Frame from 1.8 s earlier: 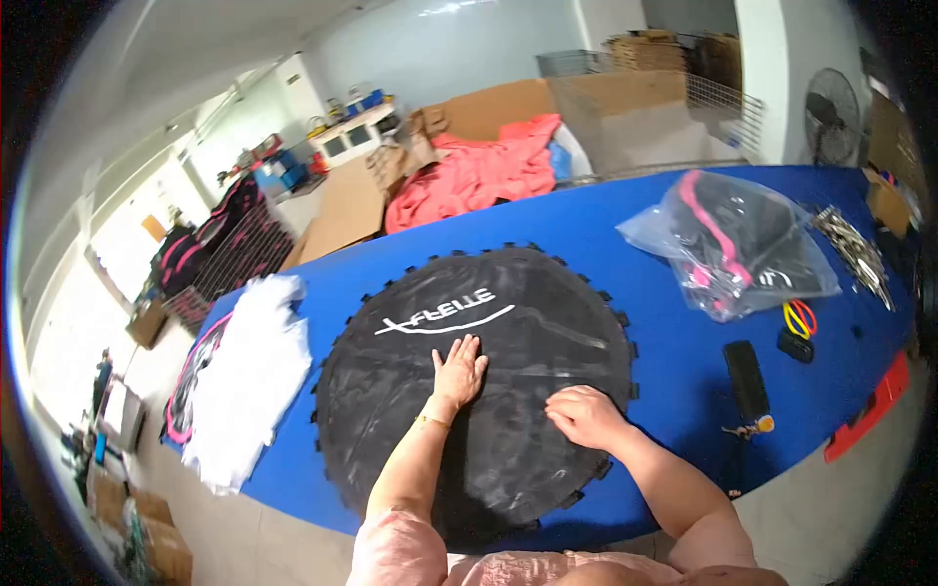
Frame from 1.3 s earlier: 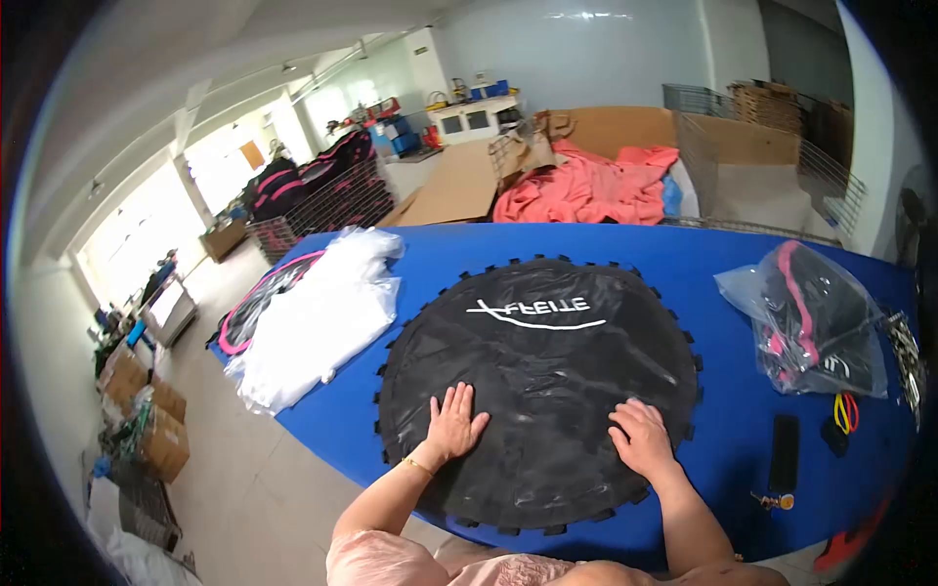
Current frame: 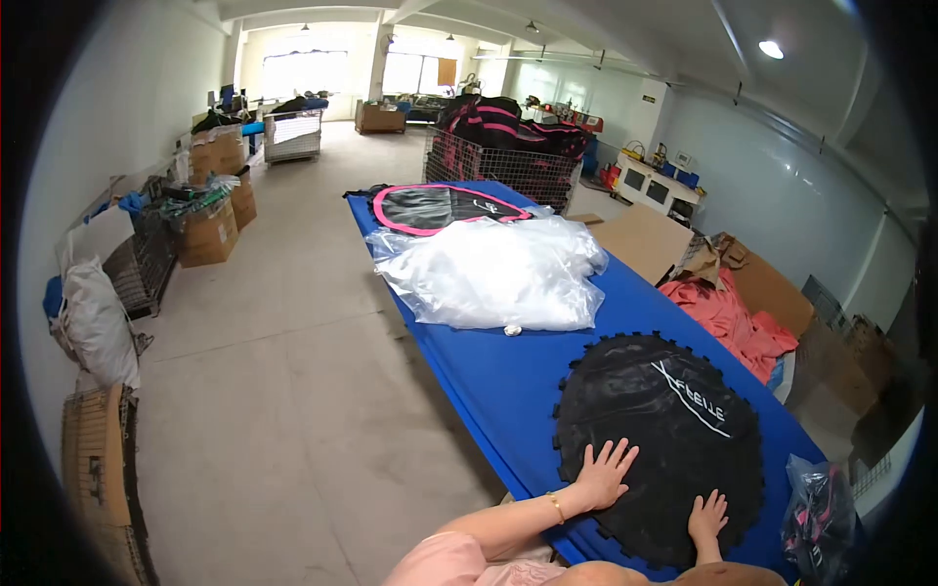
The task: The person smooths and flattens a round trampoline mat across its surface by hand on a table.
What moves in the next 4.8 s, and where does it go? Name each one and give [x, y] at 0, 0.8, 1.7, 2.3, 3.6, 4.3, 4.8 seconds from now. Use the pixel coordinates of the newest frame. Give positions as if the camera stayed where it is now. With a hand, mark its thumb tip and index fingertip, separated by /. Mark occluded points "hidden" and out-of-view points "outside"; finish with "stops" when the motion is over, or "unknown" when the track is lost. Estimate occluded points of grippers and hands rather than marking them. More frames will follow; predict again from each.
round black trampoline mat: [660, 439] [664, 436] [679, 437] [678, 437] hidden [667, 451] [685, 454]
left hand: [623, 488]/[634, 448] [581, 470]/[578, 437] stops
right hand: [698, 498]/[717, 492] [701, 489]/[720, 479] [719, 469]/[735, 462] [660, 429]/[671, 420] unknown

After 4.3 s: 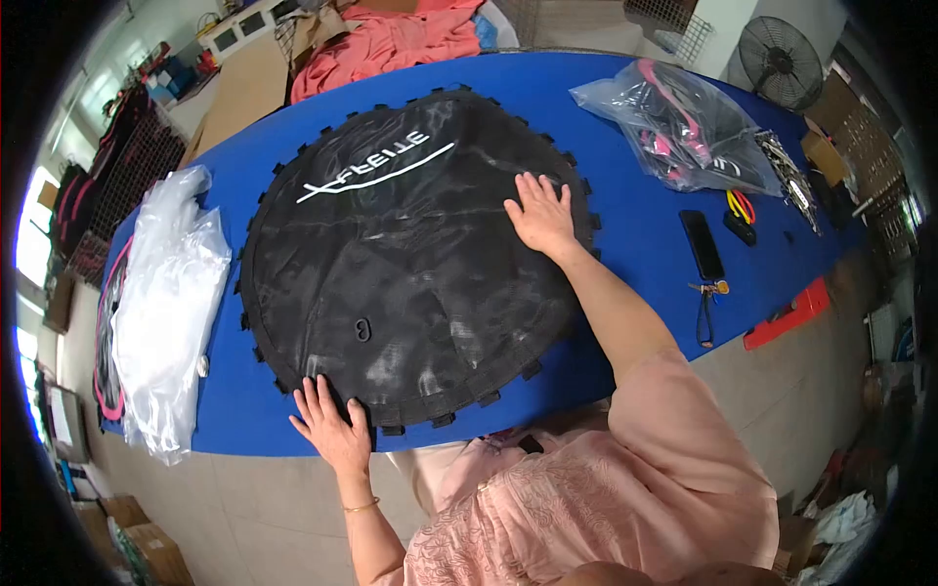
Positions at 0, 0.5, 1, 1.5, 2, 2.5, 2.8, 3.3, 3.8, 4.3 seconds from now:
round black trampoline mat: [410, 249] [421, 247] [420, 249] [422, 247] [424, 247] [432, 245] [435, 241] [415, 255] [404, 261] [398, 278]

